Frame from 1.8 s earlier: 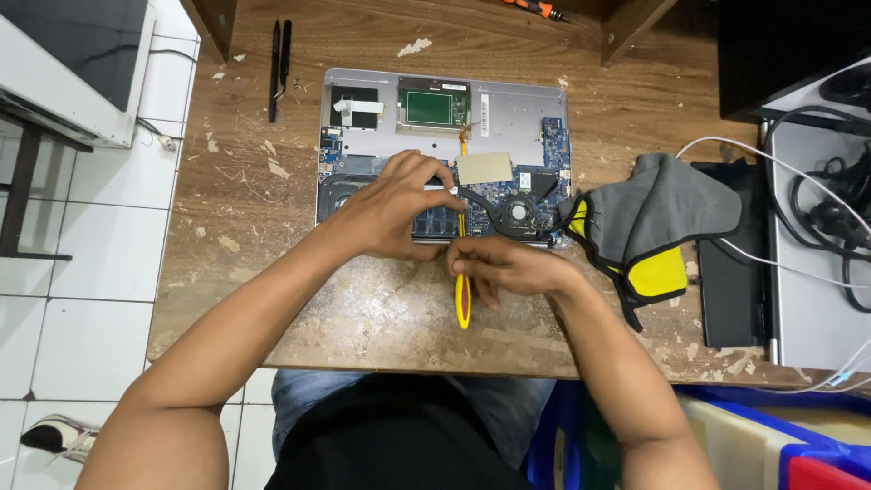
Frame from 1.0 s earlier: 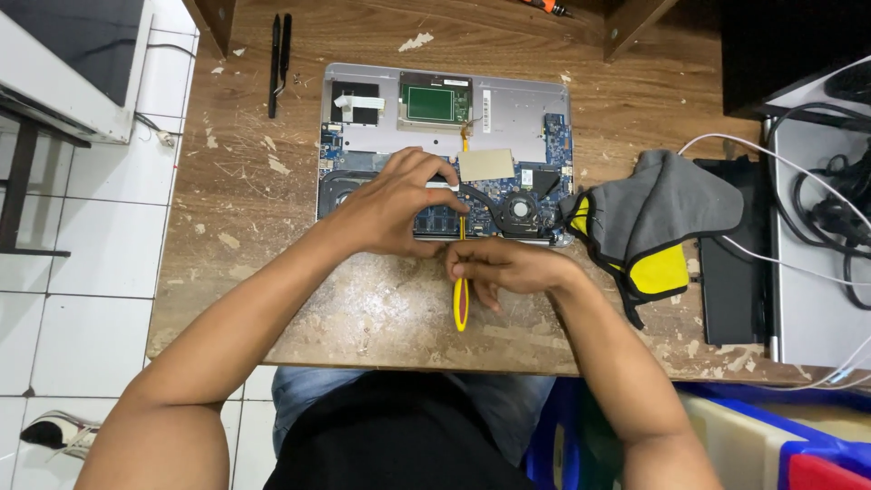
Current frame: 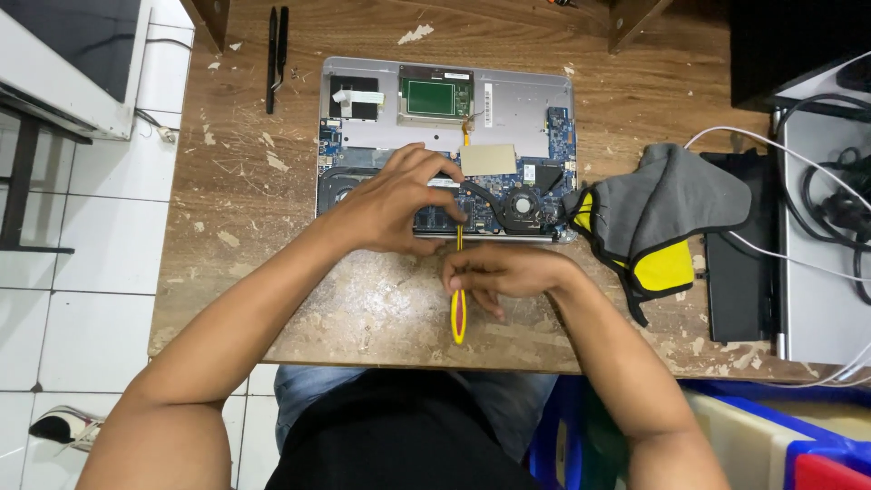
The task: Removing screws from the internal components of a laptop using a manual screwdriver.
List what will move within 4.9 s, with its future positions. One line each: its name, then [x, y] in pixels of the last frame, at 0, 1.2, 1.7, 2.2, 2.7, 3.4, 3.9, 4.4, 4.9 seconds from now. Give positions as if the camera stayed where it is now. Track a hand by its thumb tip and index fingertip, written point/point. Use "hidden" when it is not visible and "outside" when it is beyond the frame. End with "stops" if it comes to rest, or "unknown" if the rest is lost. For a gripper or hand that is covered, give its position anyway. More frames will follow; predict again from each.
yellow and red toothbrush: [459, 280] [453, 269] [448, 268] [447, 262] [446, 261] [447, 278] [445, 262] stops
left hand: [430, 248]/[449, 224] [427, 245]/[439, 213] [427, 245]/[442, 214] [425, 243]/[435, 212] [424, 244]/[436, 213] [427, 248]/[439, 226] [429, 250]/[444, 217] [425, 246]/[439, 212] [425, 249]/[444, 218]
right hand: [452, 280]/[451, 294] [445, 271]/[441, 286] [445, 271]/[437, 281] [440, 266]/[437, 266] [438, 263]/[433, 266] [439, 283]/[435, 286] [436, 264]/[430, 265] stops

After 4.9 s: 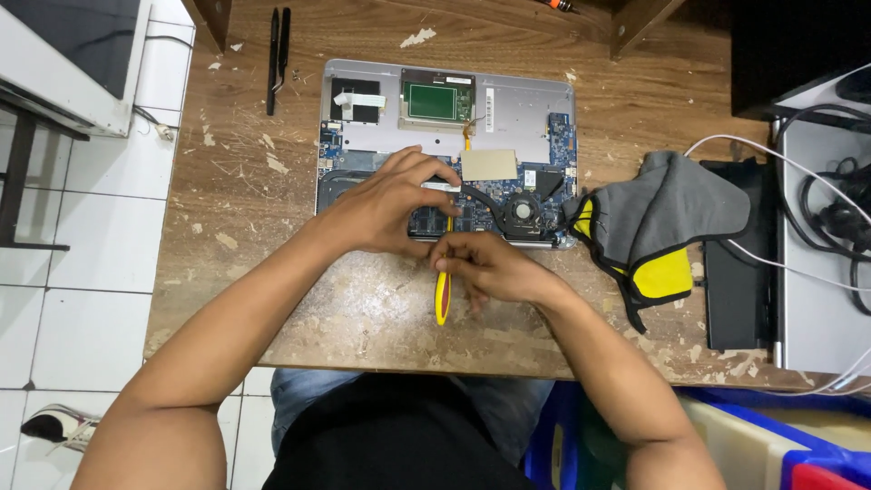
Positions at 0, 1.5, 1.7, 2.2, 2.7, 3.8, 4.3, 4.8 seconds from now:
yellow and red toothbrush: [445, 265] [507, 224] [508, 224] [522, 223] [528, 225] [489, 229] [526, 227] [515, 228]
right hand: [439, 264]/[431, 271] [504, 232]/[498, 222] [509, 232]/[503, 223] [524, 230]/[520, 228] [526, 234]/[525, 233] [491, 236]/[490, 239] [532, 237]/[530, 237] [520, 239]/[519, 236]

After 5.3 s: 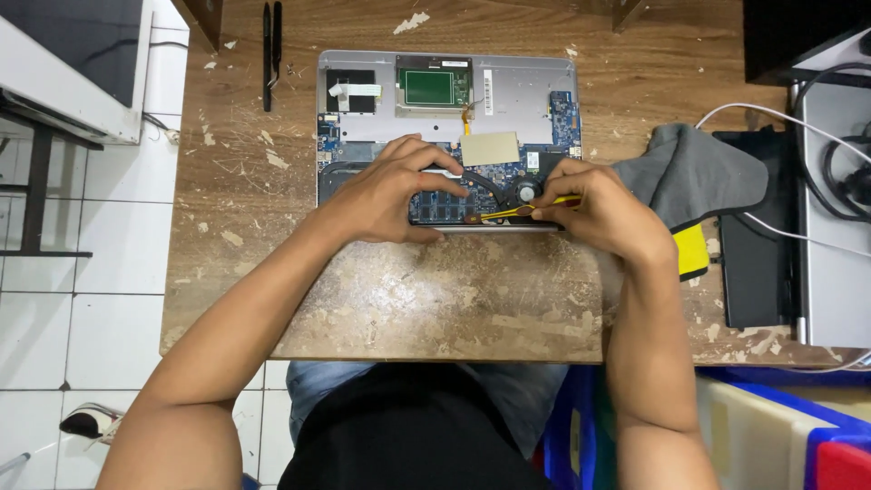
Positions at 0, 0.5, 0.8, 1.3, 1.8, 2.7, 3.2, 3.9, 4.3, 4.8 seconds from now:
yellow and red toothbrush: [535, 207] [517, 205] [512, 203] [512, 203] [513, 190] [514, 192] [514, 210] [509, 191] [501, 192] [487, 190]
left hand: [435, 239]/[457, 198] [432, 239]/[459, 189] [438, 230]/[460, 188] [443, 214]/[460, 186] [441, 195]/[449, 180] [440, 196]/[444, 194] [440, 221]/[437, 217] [439, 198]/[439, 195] [430, 188]/[433, 189] [415, 171]/[427, 183]
right hand: [539, 216]/[539, 213] [522, 216]/[519, 213] [520, 212]/[517, 210] [515, 211]/[515, 211] [517, 199]/[517, 200] [513, 201]/[514, 201] [517, 218]/[518, 221] [511, 198]/[512, 198] [501, 202]/[502, 204] [487, 199]/[488, 205]

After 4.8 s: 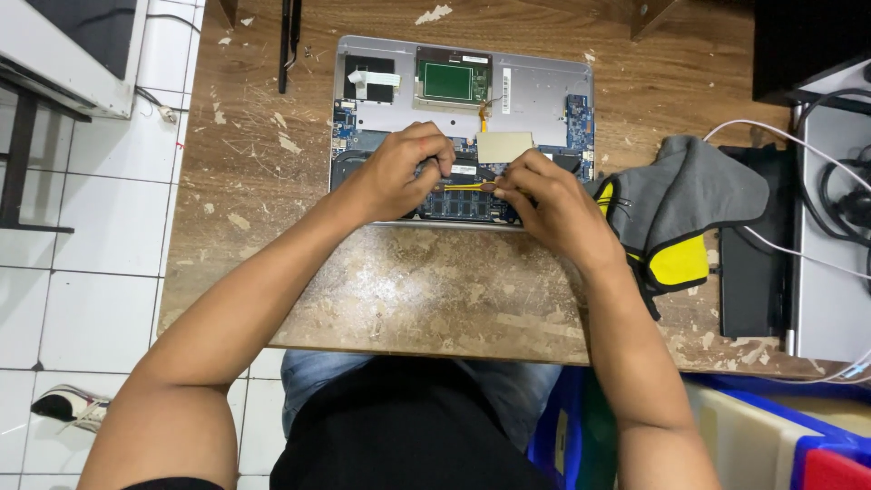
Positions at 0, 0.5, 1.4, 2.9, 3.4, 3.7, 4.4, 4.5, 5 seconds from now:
yellow and red toothbrush: [504, 188] [541, 188] [511, 186] [536, 195] [552, 194] [533, 191] [513, 192] [509, 192] [533, 187]
right hand: [502, 197]/[504, 203] [545, 194]/[551, 198] [514, 195]/[515, 200] [542, 204]/[543, 201] [552, 201]/[557, 198] [536, 201]/[539, 204] [512, 196]/[514, 203] [509, 197]/[515, 206] [515, 183]/[532, 192]

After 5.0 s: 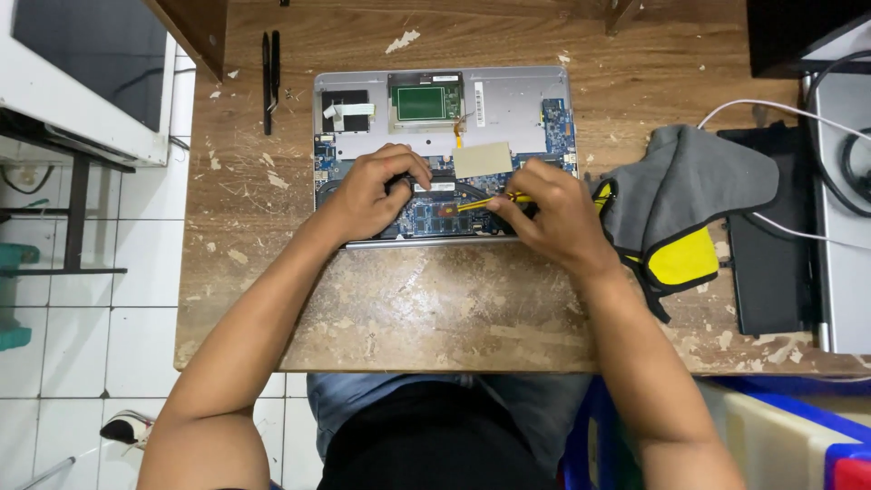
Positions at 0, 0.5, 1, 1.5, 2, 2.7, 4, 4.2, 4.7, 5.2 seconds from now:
yellow and red toothbrush: [508, 199] [504, 199] [504, 191] [501, 187] [491, 191] [487, 191] [490, 190] [490, 190] [486, 197] [489, 204]
left hand: [404, 184]/[426, 190] [412, 186]/[427, 193] [418, 198]/[428, 200] [414, 203]/[431, 198] [402, 204]/[430, 195] [403, 204]/[429, 197] [407, 203]/[429, 198] [410, 204]/[430, 198] [429, 216]/[434, 207] [431, 214]/[435, 206]
right hand: [488, 196]/[509, 203] [480, 192]/[509, 201] [490, 185]/[516, 190] [482, 178]/[508, 192] [465, 189]/[498, 193] [457, 192]/[496, 191] [463, 190]/[496, 190] [463, 188]/[497, 188] [462, 196]/[495, 198] [471, 209]/[483, 202]

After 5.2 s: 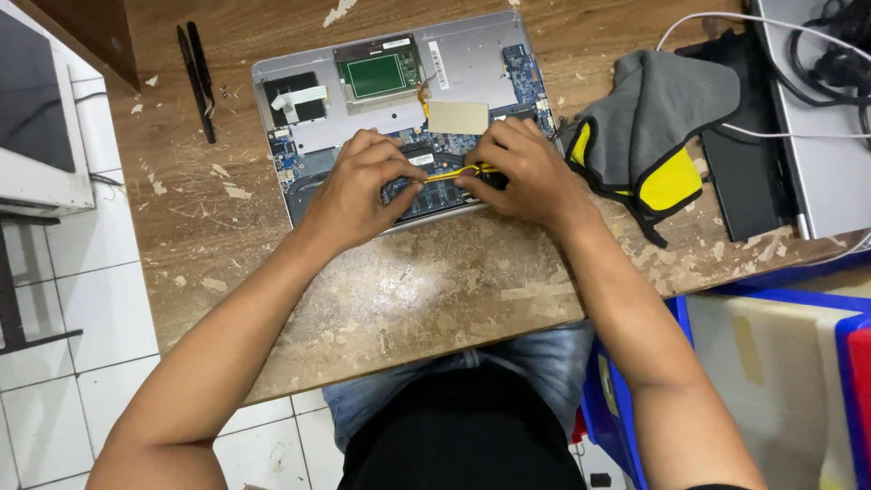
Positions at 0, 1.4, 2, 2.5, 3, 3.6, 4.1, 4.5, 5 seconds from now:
left hand: [415, 192]/[418, 183] [418, 196]/[423, 156] [424, 209]/[426, 167] [427, 209]/[425, 163] [428, 208]/[426, 165] [538, 415]/[543, 408] [505, 391]/[519, 357] [495, 409]/[472, 379] [501, 409]/[525, 401]
right hand: [456, 178]/[467, 168] [461, 176]/[456, 172] [462, 179]/[457, 173] [461, 174]/[457, 169] [454, 169]/[453, 166] [468, 173]/[459, 169] stops

